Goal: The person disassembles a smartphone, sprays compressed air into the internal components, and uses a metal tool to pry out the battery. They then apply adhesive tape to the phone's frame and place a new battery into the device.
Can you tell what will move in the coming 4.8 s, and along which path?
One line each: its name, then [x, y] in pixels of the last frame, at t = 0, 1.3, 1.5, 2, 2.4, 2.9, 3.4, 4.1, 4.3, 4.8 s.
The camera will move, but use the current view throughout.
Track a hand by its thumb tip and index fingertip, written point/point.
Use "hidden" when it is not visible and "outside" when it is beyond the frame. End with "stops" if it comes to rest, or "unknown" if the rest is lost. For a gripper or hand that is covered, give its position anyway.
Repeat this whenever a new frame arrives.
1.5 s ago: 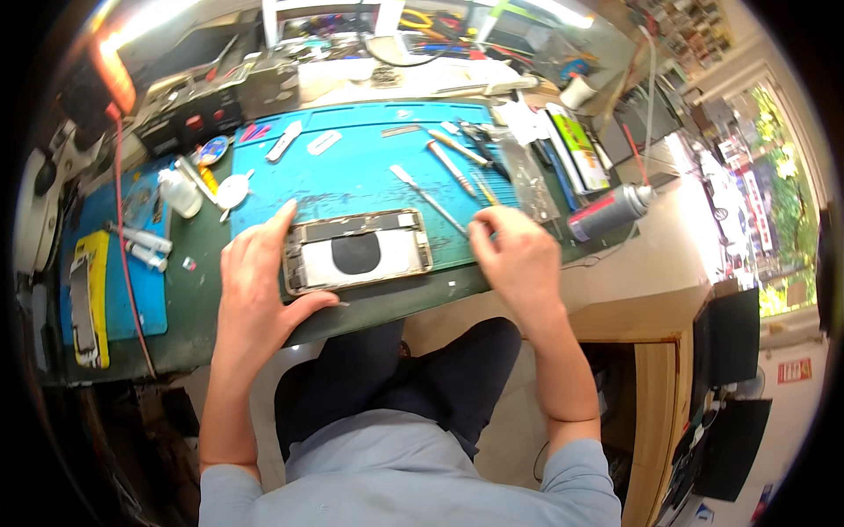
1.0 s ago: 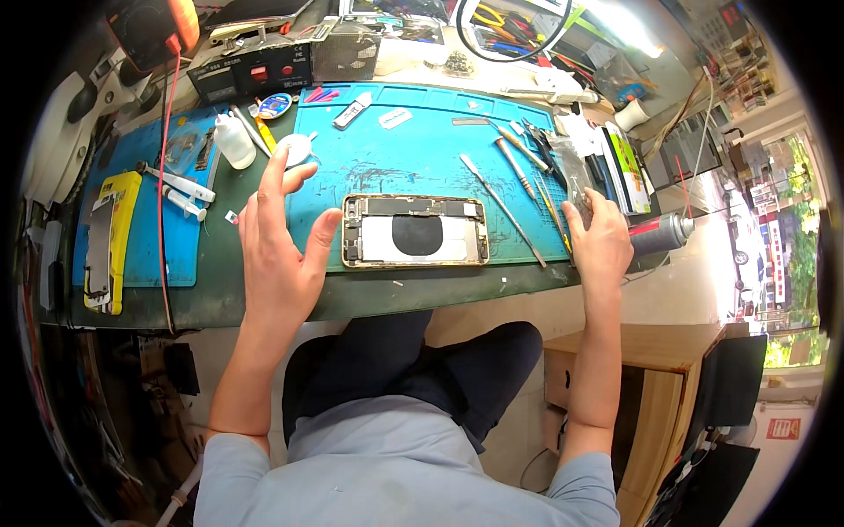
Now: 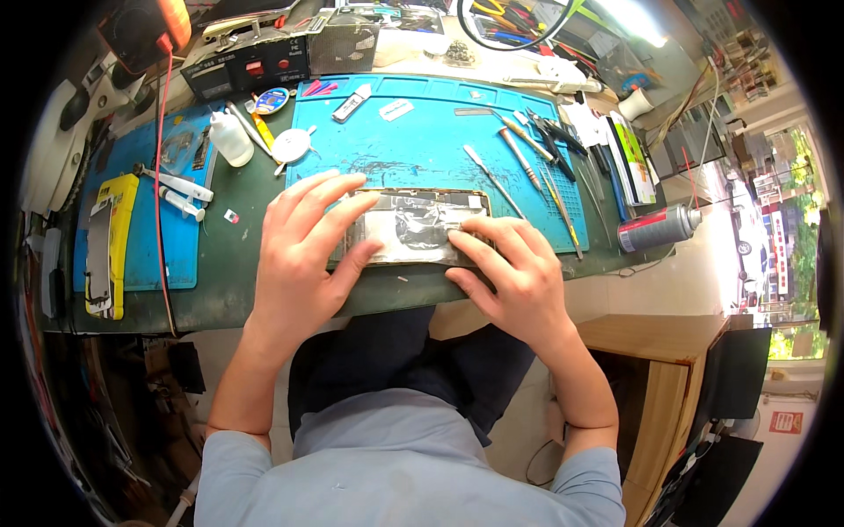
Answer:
clear plastic bag of small parts: [415, 227] [437, 244] [422, 237] [427, 200] [482, 266] [476, 269] [482, 307] [484, 306] [481, 305] [486, 315]
left hand: [369, 243]/[368, 192] [391, 254]/[436, 223] [384, 229]/[407, 197] [408, 175]/[417, 140] [453, 242]/[417, 136] [446, 208]/[442, 156] [490, 249]/[504, 218] [508, 230]/[507, 210] [509, 226]/[507, 206] [505, 208]/[509, 203]
right hand: [463, 262]/[468, 238] [477, 219]/[441, 205] [469, 227]/[443, 204] [456, 249]/[482, 188] [499, 229]/[482, 204] [510, 241]/[502, 220] [503, 253]/[502, 229] [515, 252]/[503, 217] [519, 248]/[504, 213] [534, 253]/[510, 223]

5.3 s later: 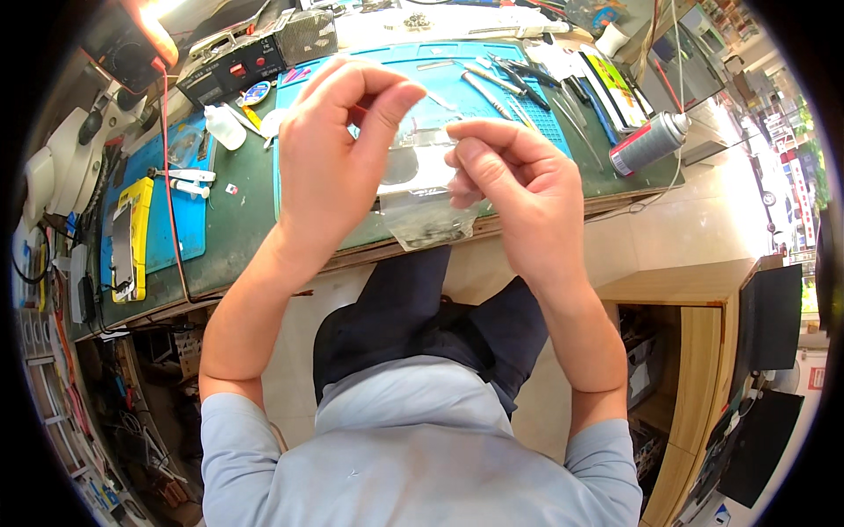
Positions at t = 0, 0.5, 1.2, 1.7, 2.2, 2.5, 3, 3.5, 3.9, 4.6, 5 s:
clear plastic bag of small parts: [425, 195] [459, 175] [424, 214] [405, 229] [418, 229] [421, 221] [409, 196] [417, 225] [422, 244] [417, 277] [426, 287]
thin clear peel-off strip: [419, 112] [257, 181] [242, 201] stops
left hand: [409, 91]/[404, 93] [252, 143]/[257, 141] [404, 211]/[424, 185] [390, 194]/[407, 190] [379, 208]/[408, 181] [400, 245]/[420, 188] [402, 217]/[404, 193] [397, 208]/[402, 195] [390, 215]/[401, 198] [405, 261]/[407, 258] [407, 271]/[407, 266]
right hand: [470, 144]/[450, 130] [515, 131]/[495, 112] [474, 119]/[454, 101] [423, 189]/[411, 177] [449, 192]/[423, 182] [454, 195]/[427, 185] [447, 202]/[426, 179] [446, 206]/[429, 190] [454, 209]/[432, 205] [454, 257]/[424, 247] [437, 260]/[437, 254]

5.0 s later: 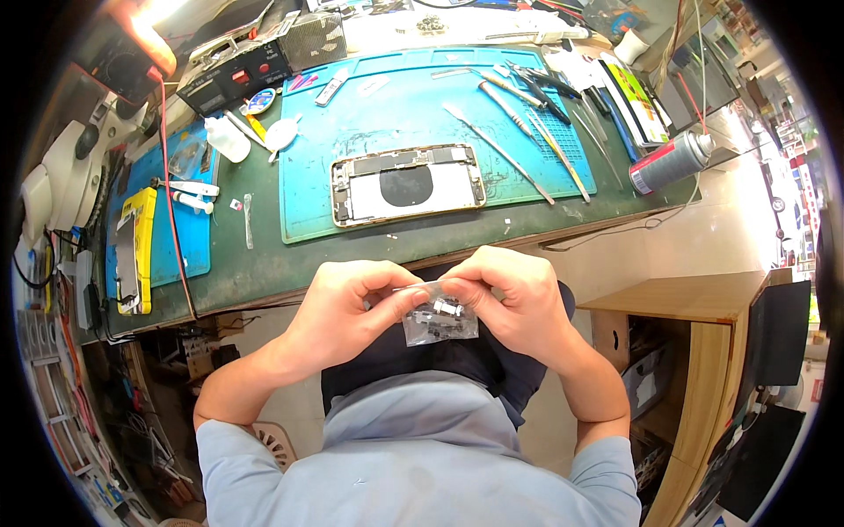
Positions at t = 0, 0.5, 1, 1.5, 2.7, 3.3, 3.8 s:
opened phone body: [407, 184] [407, 184] [407, 184] [407, 184] [396, 185] [425, 157] [381, 160]
clear plastic bag of small parts: [439, 314] [424, 183] [406, 184] [415, 172] [420, 181] [419, 173] [417, 166]
left hand: [419, 297]/[420, 290] [326, 186]/[330, 155] [375, 218]/[386, 180] [401, 244]/[410, 192] [367, 226]/[347, 146] [347, 149]/[353, 101] [373, 182]/[388, 146]
right hand: [451, 287]/[452, 280] [442, 155]/[446, 138] [435, 210]/[425, 182] [425, 237]/[429, 191] [430, 223]/[407, 161] [515, 134]/[403, 169] [413, 208]/[447, 132]

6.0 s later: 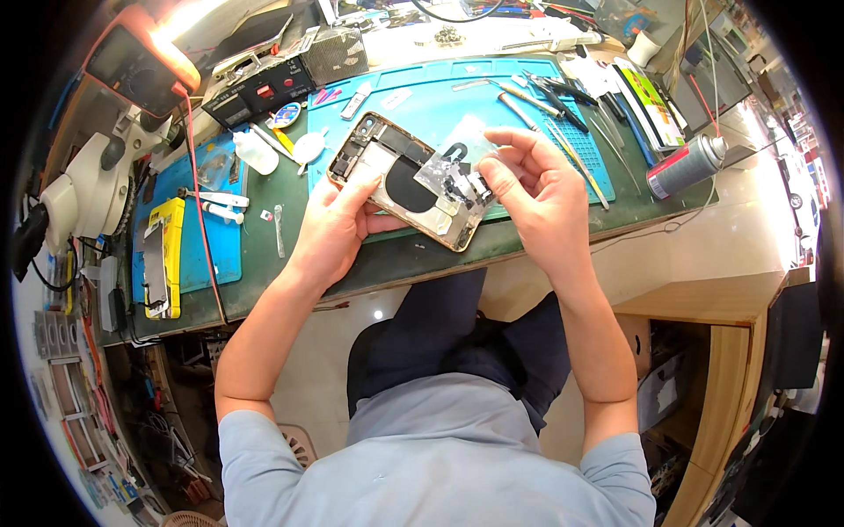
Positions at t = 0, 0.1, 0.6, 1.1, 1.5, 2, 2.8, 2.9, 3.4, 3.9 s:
clear plastic bag of small parts: [459, 169] [462, 166] [476, 174] [434, 274] [441, 282] [451, 273] [471, 194] [448, 196] [439, 196] [437, 201]
left hand: [372, 169]/[391, 153] [373, 162]/[394, 149] [363, 152]/[373, 145] [371, 155]/[375, 148] [371, 154]/[374, 147] [371, 154]/[374, 147] [354, 145]/[375, 143] [349, 143]/[374, 141] [343, 147]/[372, 144] [367, 161]/[384, 150]
right hand: [486, 166]/[487, 139] [489, 162]/[490, 136] [499, 163]/[495, 142] [455, 258]/[442, 250] [466, 269]/[455, 260] [471, 252]/[464, 245] [489, 183]/[484, 158] [473, 186]/[471, 160] [445, 204]/[463, 179] [459, 180]/[470, 174]

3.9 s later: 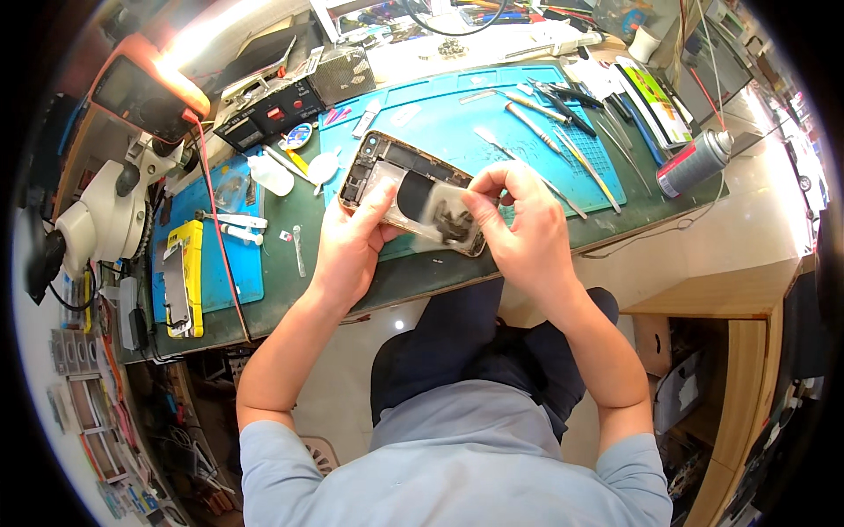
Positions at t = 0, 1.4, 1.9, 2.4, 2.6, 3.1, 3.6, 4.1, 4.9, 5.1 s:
opened phone body: [411, 192] [439, 207] stops
clear plastic bag of small parts: [451, 217] [588, 134] stops
phone screen assembly: [175, 287] [175, 287] [175, 287] [175, 287] [181, 275] [189, 312] [469, 181] [441, 202] [446, 191] [427, 178]
left hand: [381, 181]/[396, 169] [396, 251]/[373, 189] [335, 289]/[342, 267] [182, 292]/[138, 289] [197, 285]/[159, 273] [199, 329]/[166, 289] [418, 217]/[392, 142] [428, 235]/[434, 202] [436, 231]/[438, 205] [432, 222]/[429, 202]
right hand: [472, 196]/[481, 188] [551, 181]/[546, 166] [553, 156]/[549, 142] [545, 143]/[540, 128] [546, 148]/[538, 133] [524, 170]/[519, 144] [468, 254]/[462, 207] [488, 240]/[475, 166] [467, 243]/[475, 152] [470, 233]/[470, 143]

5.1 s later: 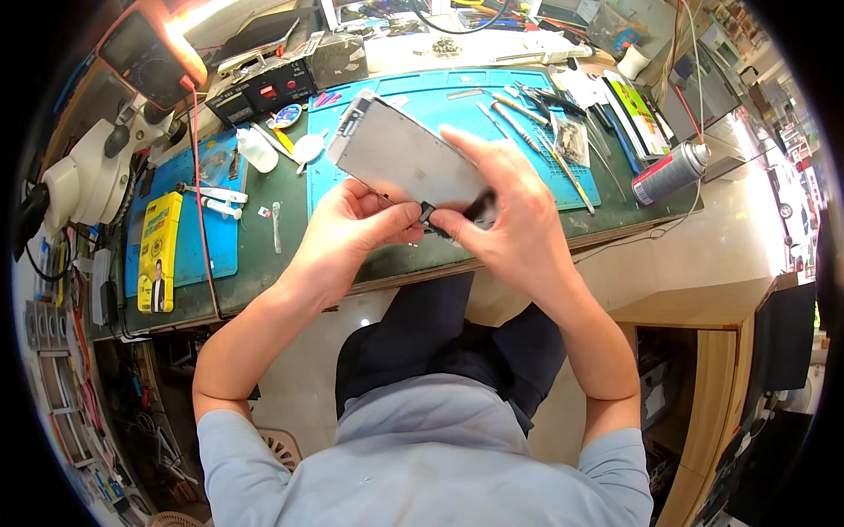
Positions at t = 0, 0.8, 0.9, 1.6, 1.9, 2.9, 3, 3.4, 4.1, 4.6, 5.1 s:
opened phone body: [420, 193] [420, 193] [420, 193] [420, 193] [420, 193] [171, 308] [133, 316] [134, 246] [126, 261] stops
phone screen assembly: [411, 163] [409, 139] [405, 137] [401, 136] [424, 144] [483, 154] [482, 155] [482, 160] [517, 150] [583, 134] [527, 140]
flat yellow box: [158, 252] [158, 252] [158, 252] [158, 252] [158, 252] [158, 252] [158, 252] [158, 252] [157, 279] [287, 245] [251, 261]
left hand: [413, 204]/[411, 187] [382, 144]/[357, 103] [382, 137]/[370, 115] [371, 129]/[369, 123] [382, 128]/[383, 109] [202, 337]/[152, 294] [158, 328]/[120, 310] [146, 252]/[124, 255] [171, 316]/[134, 284] [281, 319]/[232, 224] [261, 333]/[200, 250]
right hand: [449, 218]/[457, 131] [450, 146]/[447, 98] [446, 147]/[442, 93] [463, 171]/[463, 145] [493, 139]/[506, 96] [522, 163]/[517, 137] [518, 162]/[515, 138] [522, 167]/[519, 143] [556, 167]/[557, 142] [610, 162]/[615, 137] [572, 170]/[578, 131]

